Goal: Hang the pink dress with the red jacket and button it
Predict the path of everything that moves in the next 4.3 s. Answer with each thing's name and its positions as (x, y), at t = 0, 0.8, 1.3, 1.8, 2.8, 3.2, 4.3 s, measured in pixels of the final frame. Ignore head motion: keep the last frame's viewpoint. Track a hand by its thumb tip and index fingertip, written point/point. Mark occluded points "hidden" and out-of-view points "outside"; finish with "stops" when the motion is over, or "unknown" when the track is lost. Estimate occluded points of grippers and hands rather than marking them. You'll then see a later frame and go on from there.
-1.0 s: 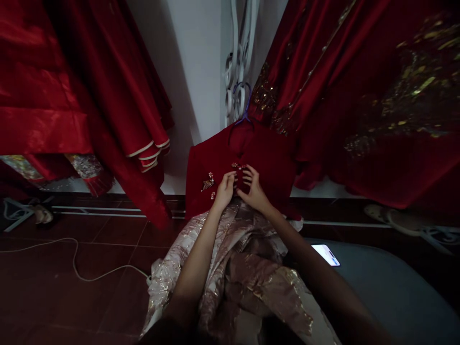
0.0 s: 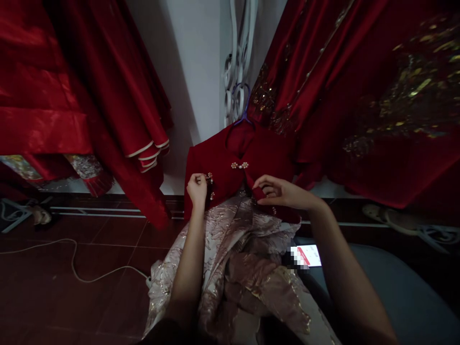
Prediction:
left hand: (204, 174)/(207, 176) (211, 176)/(211, 175) (214, 180)/(214, 175) (212, 184)/(212, 179) (228, 203)/(228, 200) stops
right hand: (262, 203)/(256, 189) (214, 180)/(216, 175) (216, 177)/(215, 172) (223, 179)/(218, 177) (242, 192)/(246, 192) (230, 198)/(233, 197) (232, 196)/(233, 194)

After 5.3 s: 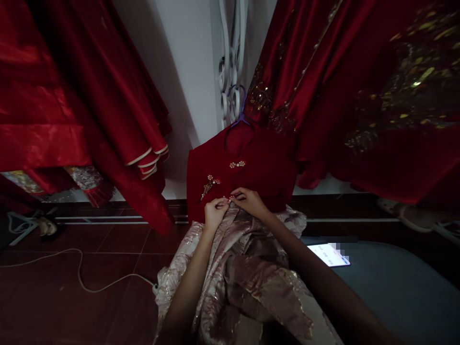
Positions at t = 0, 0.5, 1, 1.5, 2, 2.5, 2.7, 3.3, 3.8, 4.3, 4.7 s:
left hand: (229, 204)/(229, 201) (229, 204)/(227, 200) (230, 205)/(229, 202) (232, 205)/(229, 203) (232, 205)/(228, 203) (222, 195)/(218, 195) (216, 180)/(217, 183) (215, 181)/(217, 179) (217, 183)/(219, 183) (217, 182)/(220, 182) (241, 171)/(240, 165)
right hand: (233, 200)/(231, 196) (248, 192)/(247, 188) (236, 202)/(235, 199) (235, 202)/(234, 200) (234, 203)/(233, 201) (237, 201)/(237, 201) (244, 203)/(243, 203) (250, 200)/(247, 201) (249, 205)/(246, 205) (249, 207)/(246, 208) (257, 212)/(254, 213)

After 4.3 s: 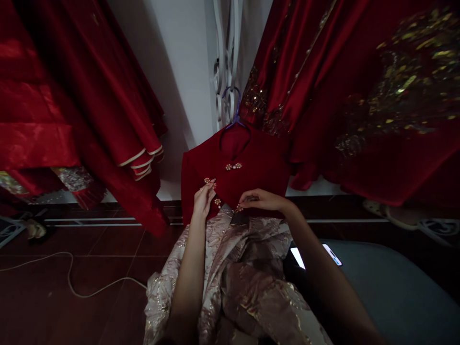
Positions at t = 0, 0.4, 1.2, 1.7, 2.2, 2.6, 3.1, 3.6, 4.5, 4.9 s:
red jacket: (235, 172) (237, 174) (237, 174) (237, 175) (242, 160) (232, 148) (233, 153) (191, 209) stops
pink brocade dress: (227, 266) (227, 266) (227, 266) (227, 266) (227, 266) (227, 266) (227, 266) (231, 259) (232, 255) (231, 252)
left hand: (211, 184)/(214, 183) (235, 173)/(234, 167) (239, 170)/(237, 168) (240, 168)/(238, 169) (208, 164)/(210, 150) (197, 158)/(189, 138) (190, 155)/(191, 157) (204, 197)/(201, 196) (198, 157)/(197, 157) (188, 167)/(184, 170)
right hand: (243, 208)/(240, 209) (251, 214)/(247, 215) (256, 214)/(253, 216) (255, 214)/(252, 215) (246, 174)/(244, 168) (239, 154)/(258, 146) (276, 139)/(280, 143) (294, 147)/(285, 152) (289, 148)/(287, 142) (296, 169)/(297, 169)

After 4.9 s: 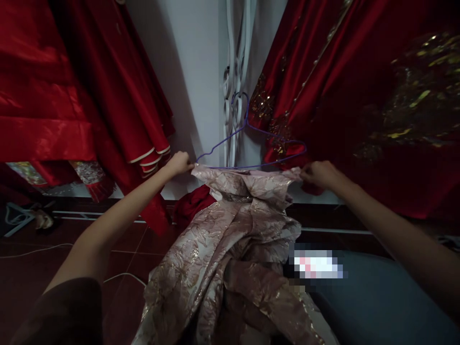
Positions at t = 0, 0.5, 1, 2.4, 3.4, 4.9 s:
red jacket: (193, 205) (193, 205) (193, 205) (193, 205) (193, 205) (212, 173)
left hand: (194, 167)/(189, 170) (239, 178)/(236, 177) (232, 193)/(230, 191) (189, 173)/(192, 174) (204, 151)/(206, 153) (237, 116)/(236, 118)
right hand: (300, 175)/(301, 175) (281, 169)/(278, 168) (319, 165)/(315, 164) (294, 137)/(292, 140) (282, 142)/(283, 151) (274, 151)/(278, 160)

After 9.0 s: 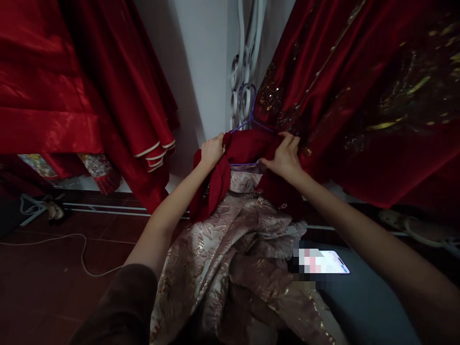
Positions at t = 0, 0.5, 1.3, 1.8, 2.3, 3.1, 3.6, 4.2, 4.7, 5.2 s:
red jacket: (244, 150) (245, 152) (246, 160) (247, 166) (247, 165) (248, 160) (247, 157) (246, 166) stops
left hand: (222, 145)/(223, 140) (225, 147)/(224, 141) (244, 173)/(246, 167) (242, 176)/(243, 167) (246, 177)/(246, 174) (249, 172)/(249, 172) (252, 171)/(254, 172) (239, 177)/(237, 176) (231, 171)/(233, 169) (248, 184)/(248, 175)
right hand: (260, 161)/(278, 138) (263, 143)/(269, 144) (247, 178)/(249, 169) (253, 174)/(249, 169) (254, 173)/(248, 166) (253, 174)/(249, 165) (254, 173)/(248, 160) (247, 199)/(246, 172) (256, 196)/(250, 179) (263, 177)/(259, 171)

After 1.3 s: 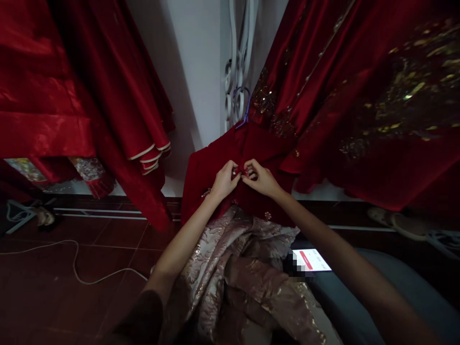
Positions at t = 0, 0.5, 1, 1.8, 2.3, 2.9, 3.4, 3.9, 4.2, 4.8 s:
red jacket: (241, 161) (243, 167) (243, 166) (243, 161) (243, 158) (241, 167) (241, 165) (241, 165) (240, 168) (241, 171)
left hand: (240, 174)/(241, 168) (238, 177)/(239, 168) (242, 178)/(242, 175) (244, 174)/(244, 173) (248, 172)/(249, 173) (234, 178)/(233, 177) (227, 173)/(228, 170) (244, 185)/(243, 176) (234, 190)/(236, 192) (213, 184)/(214, 181)
right hand: (243, 179)/(244, 170) (248, 175)/(245, 170) (250, 174)/(243, 168) (249, 175)/(245, 167) (249, 174)/(243, 161) (243, 199)/(242, 173) (252, 196)/(246, 180) (258, 178)/(254, 173) (240, 193)/(233, 185) (218, 188)/(217, 178)

